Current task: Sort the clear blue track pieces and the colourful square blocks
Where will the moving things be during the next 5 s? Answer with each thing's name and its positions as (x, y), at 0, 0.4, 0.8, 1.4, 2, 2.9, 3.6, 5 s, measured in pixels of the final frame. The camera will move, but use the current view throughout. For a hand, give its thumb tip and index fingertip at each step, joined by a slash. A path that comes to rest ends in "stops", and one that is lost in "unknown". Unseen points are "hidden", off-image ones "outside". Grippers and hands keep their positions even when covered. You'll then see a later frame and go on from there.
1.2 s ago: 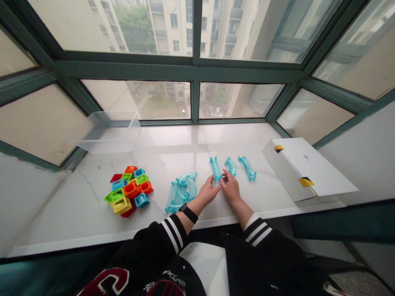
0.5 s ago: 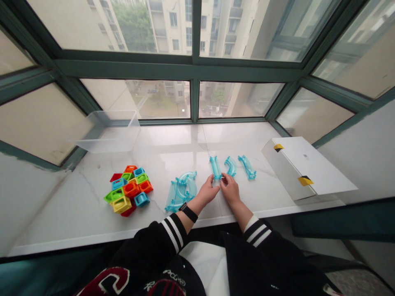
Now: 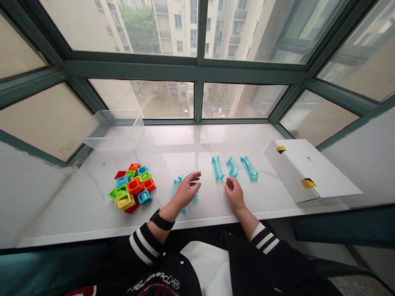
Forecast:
clear blue curved track piece: (188, 176) (188, 176) (184, 182) (185, 182) (188, 180) (188, 181) (189, 185) (190, 195)
left hand: (201, 184)/(201, 174) (159, 195)/(160, 192) (171, 207)/(173, 201) (176, 209)/(179, 206) (173, 207)/(175, 201) (173, 208)/(174, 205) (186, 207)/(186, 191) (173, 185)/(185, 185)
right hand: (227, 185)/(227, 179) (217, 189)/(214, 188) (189, 197)/(189, 189) (189, 196)/(189, 190) (198, 184)/(195, 184) (200, 182)/(198, 185) (199, 182)/(197, 185) (202, 201)/(191, 192)

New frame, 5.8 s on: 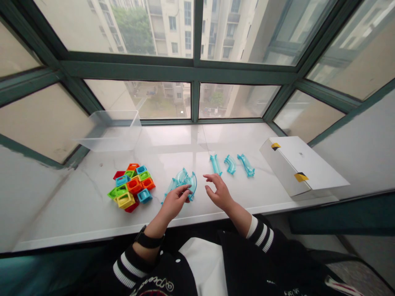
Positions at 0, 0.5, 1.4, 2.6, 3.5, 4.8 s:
clear blue curved track piece: (193, 185) (213, 168) (232, 161) stops
left hand: (191, 190)/(192, 186) (211, 178)/(211, 170) (236, 174)/(230, 164) (235, 173)/(228, 164) (237, 174)/(229, 164) (168, 206)/(169, 198)
right hand: (207, 187)/(202, 176) (216, 183)/(214, 178) (238, 170)/(235, 168) (236, 171)/(234, 168) (236, 172)/(234, 168) (200, 196)/(196, 194)

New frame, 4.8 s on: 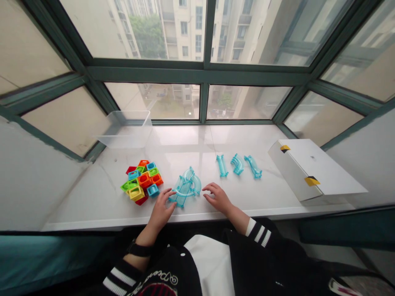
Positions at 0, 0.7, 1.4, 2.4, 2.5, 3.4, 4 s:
clear blue curved track piece: (188, 193) (191, 194) (196, 183) (198, 182) (198, 181) (241, 163) (239, 161)
left hand: (175, 201)/(176, 194) (181, 204)/(181, 191) (181, 195)/(182, 190) (194, 187)/(190, 187) (197, 185)/(193, 184) (239, 175)/(240, 166) (241, 173)/(239, 163)
right hand: (205, 194)/(202, 191) (200, 194)/(196, 195) (208, 187)/(207, 187) (210, 186)/(209, 178) (207, 190)/(205, 182) (245, 173)/(243, 171) (244, 168)/(242, 167)

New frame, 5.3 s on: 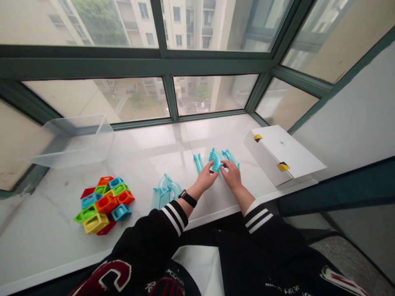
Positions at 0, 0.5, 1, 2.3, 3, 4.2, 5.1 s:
clear blue straight track piece: (156, 198) (156, 198) (156, 198) (156, 198) (153, 204) (146, 206) (147, 202)
left hand: (217, 173)/(215, 161) (217, 173)/(215, 161) (211, 174)/(209, 162) (160, 221)/(159, 208) (157, 220)/(153, 209) (153, 223)/(150, 220) (153, 221)/(152, 219)
right hand: (222, 167)/(220, 162) (221, 167)/(220, 163) (223, 168)/(223, 161) (204, 192)/(202, 193) (204, 192)/(202, 193) (204, 192)/(201, 192) (171, 210)/(162, 202)

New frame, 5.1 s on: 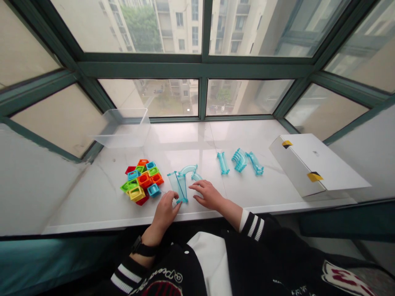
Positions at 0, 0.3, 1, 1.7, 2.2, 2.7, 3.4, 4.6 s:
clear blue straight track piece: (175, 186) (187, 184) (215, 170) (222, 161) stops
left hand: (179, 202)/(178, 200) (192, 200)/(190, 196) (217, 188)/(219, 180) (225, 185)/(223, 169) (226, 185)/(223, 169) (226, 185)/(223, 169) (225, 185)/(222, 169) (171, 189)/(170, 187)
right hand: (194, 197)/(188, 188) (198, 198)/(192, 191) (222, 185)/(219, 184) (229, 170)/(225, 167) (229, 170)/(226, 167) (229, 170)/(225, 167) (229, 172)/(227, 165) (227, 186)/(224, 184)

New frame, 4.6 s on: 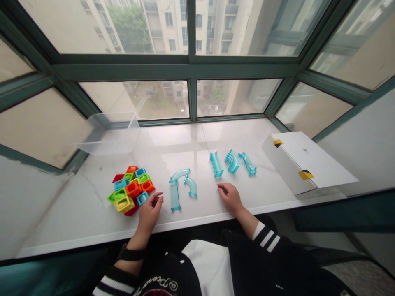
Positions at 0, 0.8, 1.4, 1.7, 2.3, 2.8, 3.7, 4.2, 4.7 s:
clear blue straight track piece: (175, 196) (175, 200) (175, 200) (175, 191) (192, 185) (214, 167) (216, 161) stops
left hand: (162, 197)/(162, 194) (171, 206)/(174, 206) (169, 203)/(171, 205) (172, 200)/(172, 194) (192, 196)/(190, 189) (210, 180)/(210, 173) (220, 179)/(217, 169) stops
right hand: (221, 189)/(218, 187) (199, 205)/(192, 195) (199, 205)/(192, 197) (199, 207)/(192, 198) (196, 203)/(192, 195) (220, 180)/(216, 173) (224, 170)/(219, 164) stops

